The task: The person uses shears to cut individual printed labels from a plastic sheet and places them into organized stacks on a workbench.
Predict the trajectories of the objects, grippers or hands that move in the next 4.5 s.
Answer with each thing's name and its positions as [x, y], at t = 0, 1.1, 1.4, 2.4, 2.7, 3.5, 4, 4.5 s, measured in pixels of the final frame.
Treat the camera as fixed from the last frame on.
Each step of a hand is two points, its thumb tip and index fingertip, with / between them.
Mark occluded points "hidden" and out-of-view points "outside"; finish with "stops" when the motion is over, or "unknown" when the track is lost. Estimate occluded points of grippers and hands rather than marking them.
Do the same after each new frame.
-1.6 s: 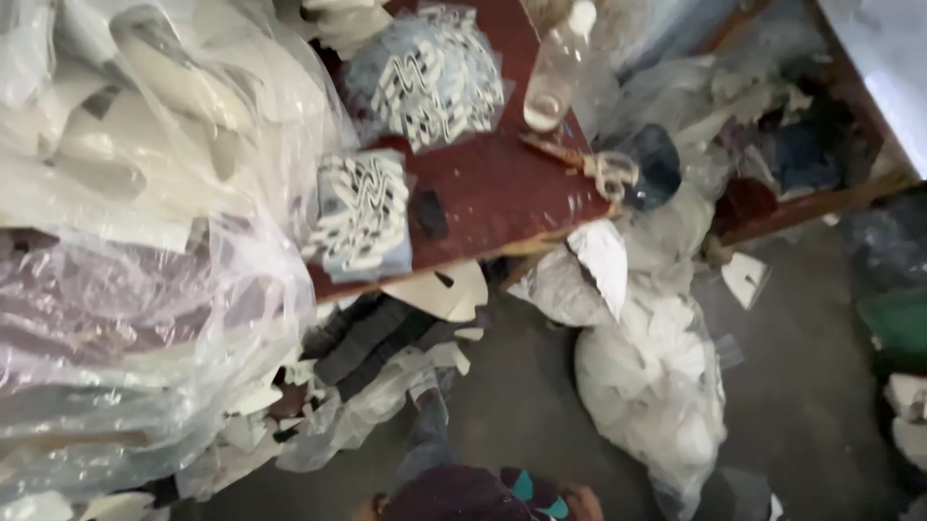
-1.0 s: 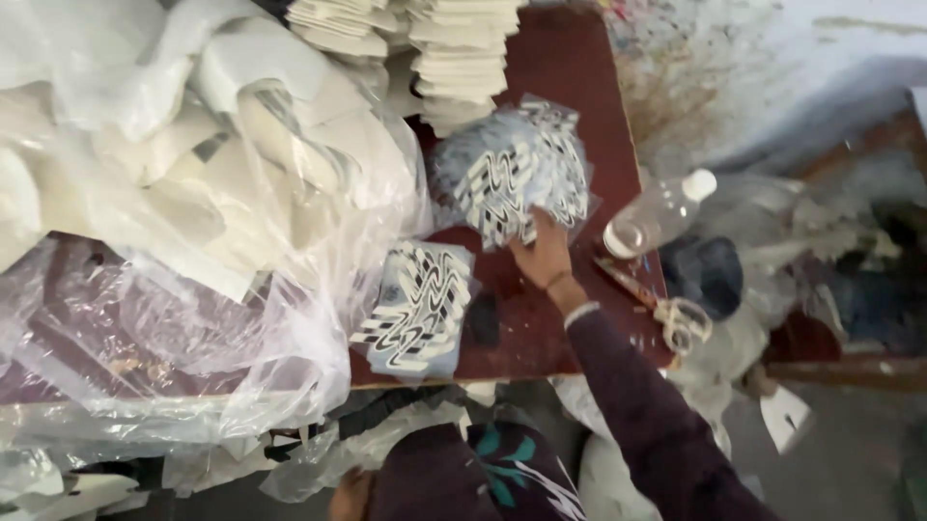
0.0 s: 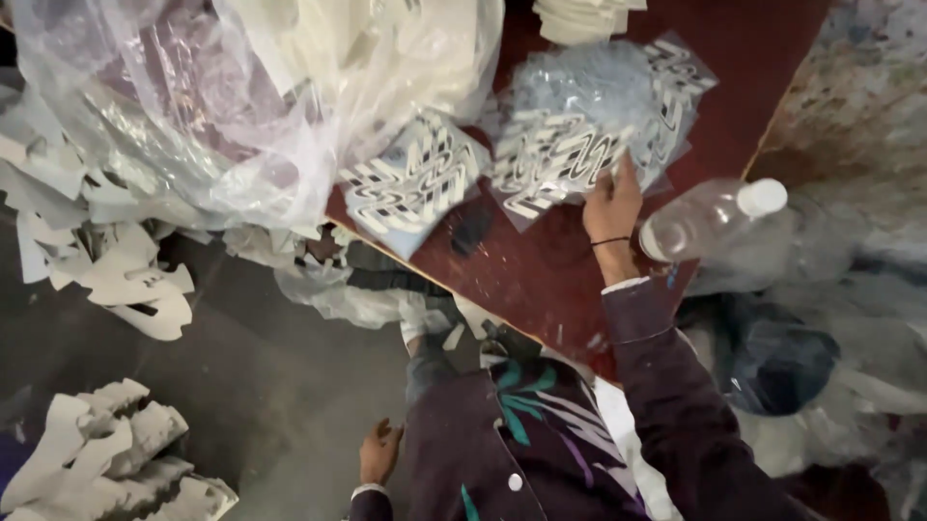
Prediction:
bunch of clear plastic sheets with black-and-white printed labels: hidden [494, 346] [509, 329] [501, 298] [494, 326] [496, 347] [500, 338] [491, 328]
left hand: [399, 429]/[384, 424] [462, 369]/[466, 354] [471, 348]/[473, 333] [445, 317]/[458, 308] [449, 331]/[483, 333] [443, 353]/[469, 340] [459, 343]/[474, 336] [451, 339]/[461, 329]
right hand: [605, 177]/[616, 162] [528, 194]/[532, 156] [580, 184]/[578, 161] [573, 170]/[576, 155] [474, 364]/[470, 345] [540, 288]/[538, 268] [515, 226]/[517, 195] [547, 214]/[547, 199]

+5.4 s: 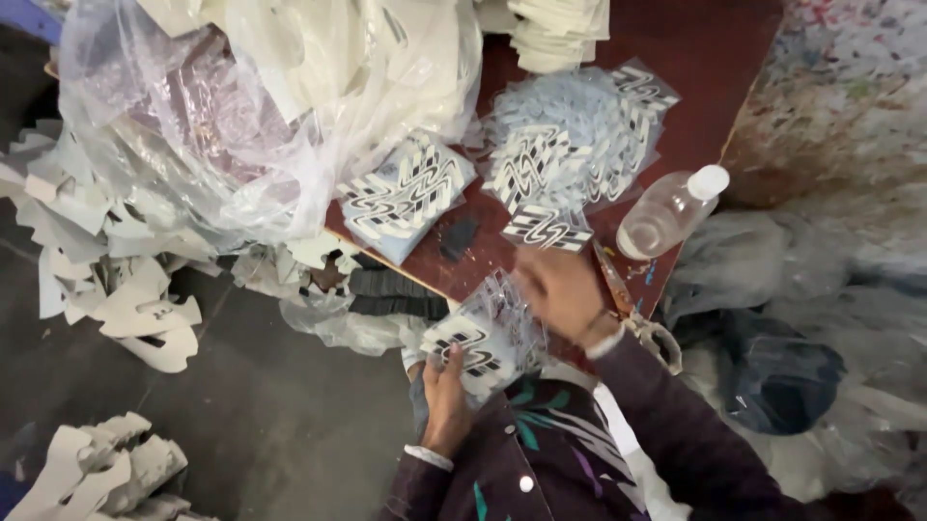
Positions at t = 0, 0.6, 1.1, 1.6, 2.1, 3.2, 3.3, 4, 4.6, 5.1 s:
bunch of clear plastic sheets with black-and-white printed labels: [484, 339] [481, 318] [486, 330] [493, 335] [530, 319] [476, 351] [483, 338] [469, 360] [458, 356] [483, 319]
left hand: [457, 348]/[464, 337] [455, 350]/[466, 336] [449, 346]/[465, 332] [463, 351]/[474, 336] [513, 320]/[512, 304] [468, 361]/[467, 352] [473, 354]/[473, 345] [445, 358]/[453, 354] [424, 367]/[442, 361] [449, 359]/[461, 359]
right hand: [515, 300]/[515, 279] [511, 365]/[502, 337] [572, 324]/[572, 305] [513, 355]/[527, 288] [557, 335]/[559, 303] [538, 251]/[529, 233] [543, 241]/[537, 225] [486, 311]/[481, 296] [540, 224]/[542, 216] [477, 396]/[469, 367]

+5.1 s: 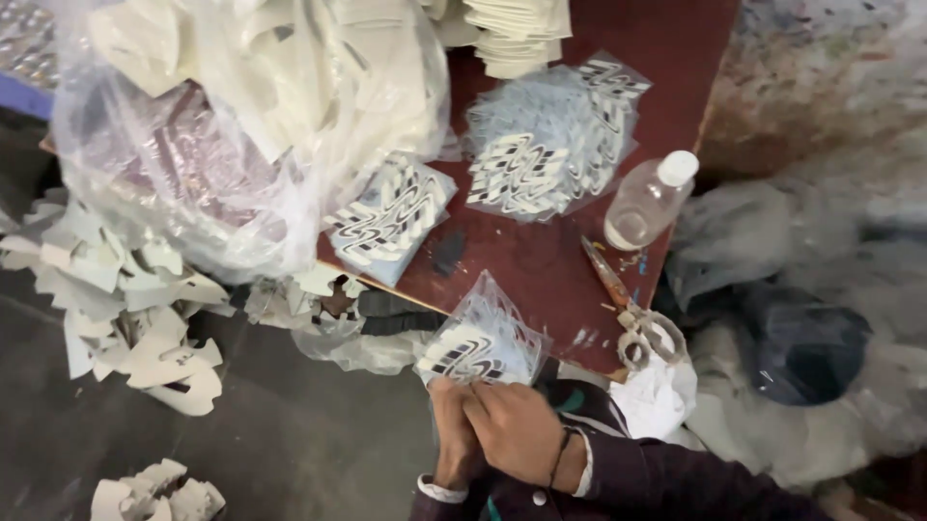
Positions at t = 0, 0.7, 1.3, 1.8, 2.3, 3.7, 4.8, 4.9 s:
large shears with cloth-wrapped handles: [632, 311] [632, 311] [641, 309] [639, 322] [649, 429] [565, 381] [533, 376] [534, 380]
bunch of clear plastic sheets with black-and-white printed labels: [482, 343] [538, 314] [517, 327] [526, 331] [508, 315] [523, 316] [511, 321] [511, 315]
left hand: [455, 385]/[468, 384] [518, 334]/[511, 314] [504, 333]/[501, 322] [510, 334]/[508, 325] [494, 325]/[488, 315] [522, 352]/[511, 337] [503, 352]/[504, 340] [503, 348]/[502, 338]
right hand: [481, 422]/[471, 393] [550, 338]/[561, 273] [622, 366]/[647, 312] [644, 367]/[663, 357] [659, 478]/[659, 470] [566, 434]/[579, 432] [531, 425]/[545, 421] [534, 428]/[546, 428]

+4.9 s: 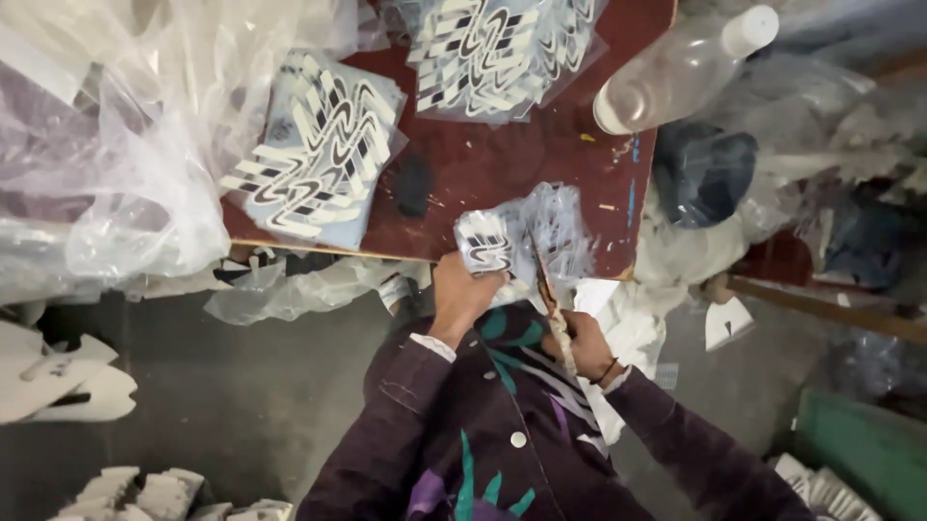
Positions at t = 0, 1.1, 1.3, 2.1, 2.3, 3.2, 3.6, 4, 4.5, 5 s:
large shears with cloth-wrapped handles: [552, 307] [565, 286] [566, 279] [560, 274] [550, 276] [532, 296] [522, 307] [541, 297] [549, 270] [574, 258]
bunch of clear plastic sheets with black-and-white printed labels: [516, 243] [522, 240] [528, 239] [530, 211] [530, 211] [530, 211] [530, 211] [513, 229] stops
left hand: [504, 278]/[497, 265] [511, 278]/[502, 262] [505, 274]/[496, 262] [737, 403]/[799, 334] [710, 406]/[776, 315] [651, 328]/[706, 299] [658, 403]/[723, 392] [509, 198]/[521, 170] [523, 199]/[525, 191] [532, 197]/[523, 193]
right hand: [544, 343]/[553, 338] [540, 321]/[555, 312] [550, 315]/[567, 306] [564, 300]/[571, 286] [563, 304]/[564, 289] [519, 337]/[531, 304] [513, 330]/[521, 316] [523, 325]/[532, 313] [527, 307]/[534, 307] [566, 305]/[576, 308]

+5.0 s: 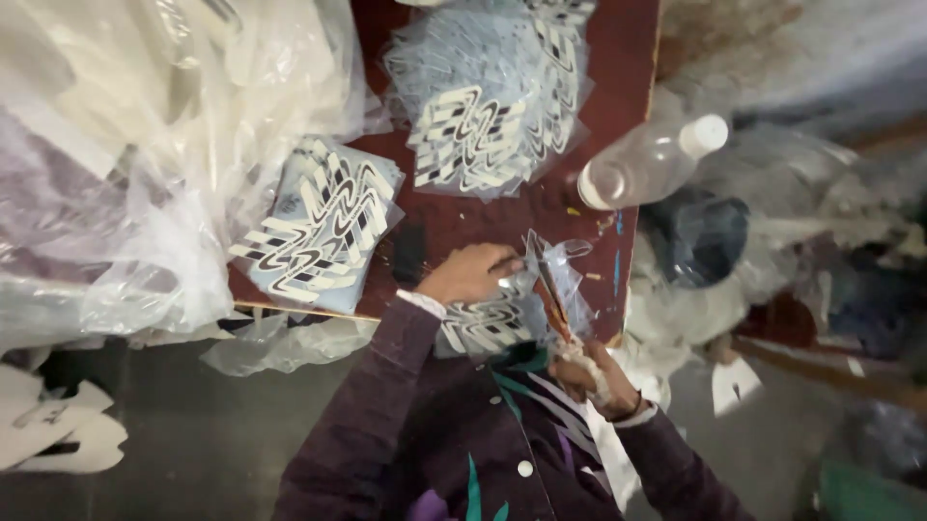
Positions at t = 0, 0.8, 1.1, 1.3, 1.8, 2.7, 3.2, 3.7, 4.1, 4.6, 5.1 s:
large shears with cloth-wrapped handles: [561, 324] [603, 343] [595, 315] [590, 301] [602, 339] [646, 367] [631, 373] [612, 343] [637, 371] [634, 353] [625, 324]
bunch of clear plastic sheets with black-and-white printed labels: [500, 307] [553, 382] [568, 393] [595, 424] [659, 472] [635, 417] [673, 424] [701, 429] [708, 411] [736, 431] [718, 434]
left hand: [519, 270]/[512, 264] [546, 318]/[541, 292] [558, 315]/[552, 280] [587, 344]/[589, 312] [602, 376]/[600, 363] [551, 333]/[541, 331] [585, 348]/[587, 341] [609, 347]/[618, 337] [598, 334]/[613, 322] [624, 350]/[636, 343] [635, 341]/[631, 334]
right hand: [554, 369]/[564, 372] [578, 386]/[577, 369] [592, 333]/[582, 322] [599, 327]/[593, 310] [597, 398]/[595, 361] [688, 444]/[665, 410] [658, 451]/[622, 397] [600, 402]/[607, 395] [665, 444]/[646, 404] [635, 420]/[633, 351] [620, 364]/[634, 347]

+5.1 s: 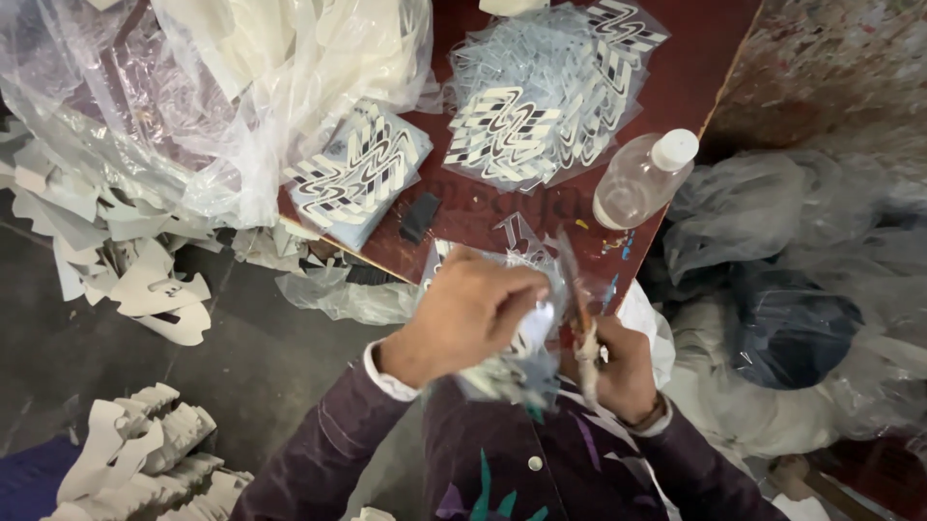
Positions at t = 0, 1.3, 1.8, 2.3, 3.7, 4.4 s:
large shears with cloth-wrapped handles: [582, 321] [543, 349] [556, 347] [579, 308] [612, 311] [517, 325]
bunch of clear plastic sheets with black-and-white printed labels: [504, 336] [490, 337] [488, 355] [446, 316] [418, 293] [433, 290]
left hand: [535, 297]/[535, 292] [528, 311]/[519, 313] [540, 309]/[529, 310] [473, 267]/[476, 261] [399, 307]/[396, 313] [413, 304]/[417, 290]
right hand: [564, 357]/[582, 345] [524, 423]/[521, 365] [552, 391]/[551, 361] [561, 351]/[568, 348] [622, 347]/[643, 327] [541, 368]/[500, 362]

